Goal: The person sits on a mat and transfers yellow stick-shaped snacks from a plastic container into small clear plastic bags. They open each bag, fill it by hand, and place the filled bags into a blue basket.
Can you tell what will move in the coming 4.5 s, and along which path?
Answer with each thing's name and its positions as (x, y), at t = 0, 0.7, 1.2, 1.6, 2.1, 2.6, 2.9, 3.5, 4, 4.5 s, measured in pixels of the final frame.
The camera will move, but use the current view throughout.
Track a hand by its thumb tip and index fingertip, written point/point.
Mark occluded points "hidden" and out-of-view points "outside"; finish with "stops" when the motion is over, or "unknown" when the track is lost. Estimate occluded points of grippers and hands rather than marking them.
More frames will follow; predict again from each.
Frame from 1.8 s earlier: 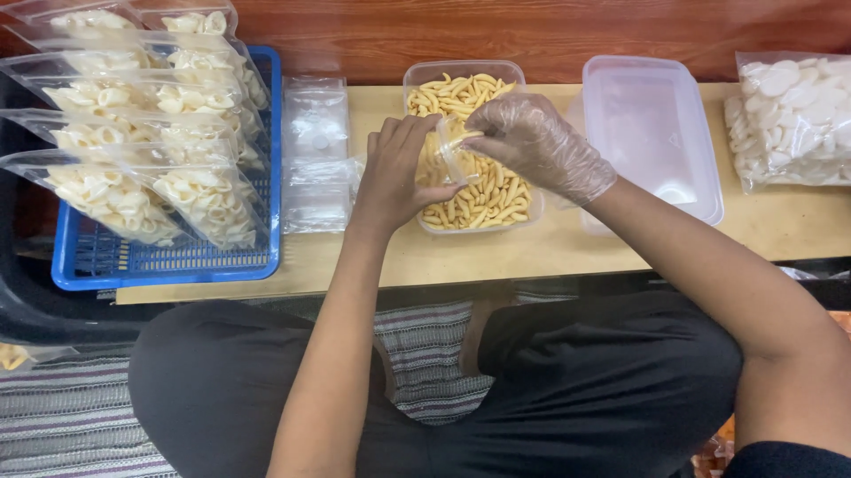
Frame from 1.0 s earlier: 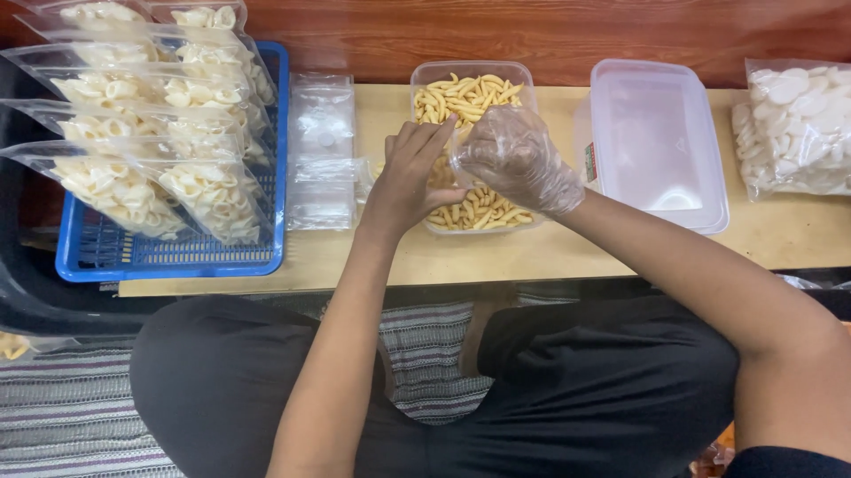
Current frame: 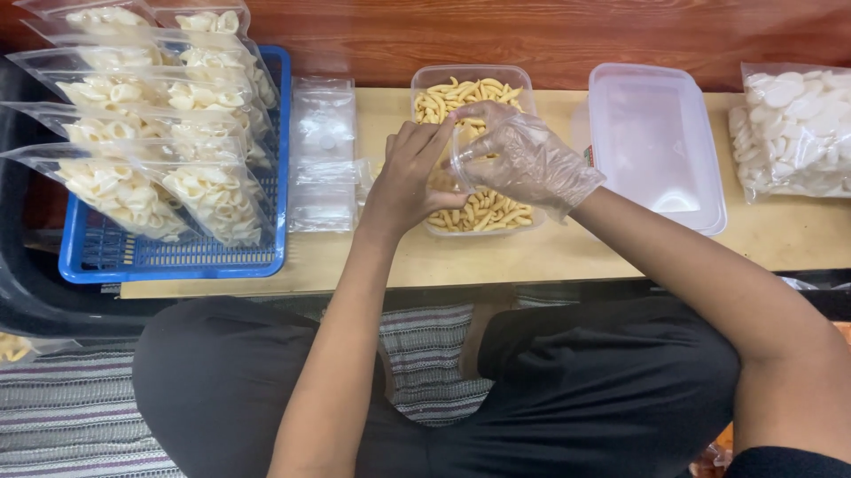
small clear plastic bag: (448, 165) (459, 170) (460, 172) (432, 155) (401, 138) (412, 127) (413, 130) (416, 136) (416, 132) (423, 134)
left hand: (465, 194)/(453, 117) (480, 201)/(473, 127) (481, 208)/(475, 127) (466, 184)/(459, 101) (432, 181)/(383, 94) (411, 169)/(382, 102) (418, 176)/(393, 102) (409, 180)/(404, 103) (421, 178)/(400, 93) (430, 168)/(413, 100)
right hand: (456, 177)/(456, 171) (470, 167)/(468, 168) (478, 167)/(476, 165) (459, 179)/(438, 165) (422, 94)/(420, 116) (422, 81)/(410, 100) (423, 98)/(429, 143) (393, 151)/(401, 161) (426, 134)/(417, 139) (467, 86)/(451, 102)

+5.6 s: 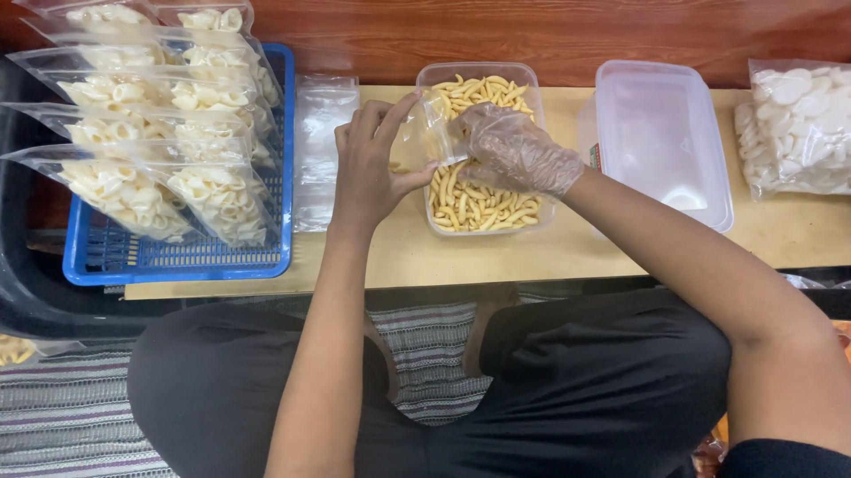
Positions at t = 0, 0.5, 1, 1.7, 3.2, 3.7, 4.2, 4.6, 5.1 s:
small clear plastic bag: (423, 135) (423, 134) (435, 146) (445, 163) (440, 158) (441, 158) (437, 165) (441, 173) (444, 174)
pinch of yellow snack sticks: hidden (506, 102) (484, 124) hidden hidden hidden hidden hidden hidden
left hand: (438, 167)/(417, 94) (435, 166)/(414, 99) (446, 177)/(429, 104) (463, 185)/(448, 114) (441, 200)/(425, 134) (440, 197)/(428, 128) (433, 197)/(423, 136) (437, 212)/(431, 146) (449, 214)/(436, 160)
right hand: (466, 176)/(477, 153) (479, 97)/(483, 100) (442, 124)/(452, 113) (446, 161)/(443, 141) (448, 156)/(458, 149) (446, 144)/(457, 143) (439, 171)/(439, 156) (441, 176)/(436, 161) (433, 176)/(429, 165)

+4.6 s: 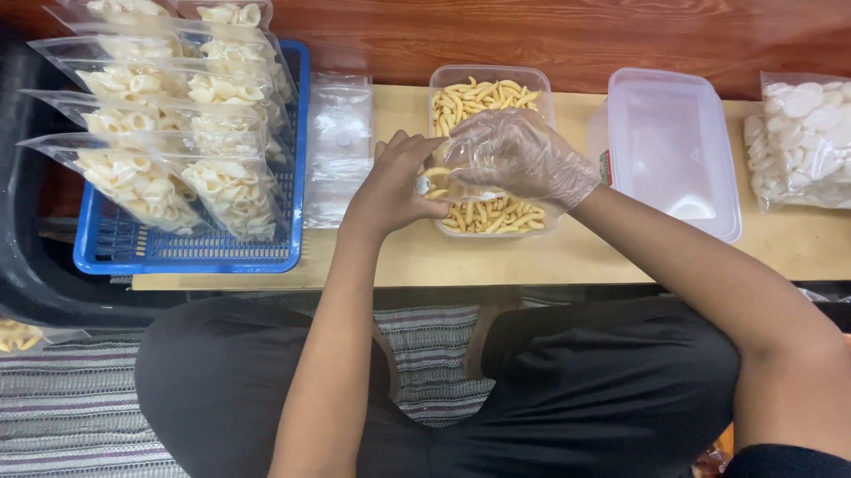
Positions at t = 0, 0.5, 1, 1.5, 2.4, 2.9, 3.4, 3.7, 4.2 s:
small clear plastic bag: (455, 174) (457, 175) (456, 173) (457, 173) (449, 191) (450, 194) (452, 194) (449, 195) (451, 180)
left hand: (449, 213)/(445, 147) (460, 215)/(449, 161) (461, 216)/(448, 157) (456, 215)/(447, 158) (448, 195)/(438, 180) (451, 179)/(449, 182) (452, 181)/(454, 179) (447, 181)/(448, 180) (450, 163)/(445, 156)
right hand: (455, 178)/(451, 162) (448, 177)/(444, 166) (469, 182)/(472, 174) (472, 179)/(464, 171) (473, 170)/(455, 175) (487, 175)/(464, 187) (486, 173)/(463, 186) (482, 183)/(459, 193) (486, 163)/(441, 151)

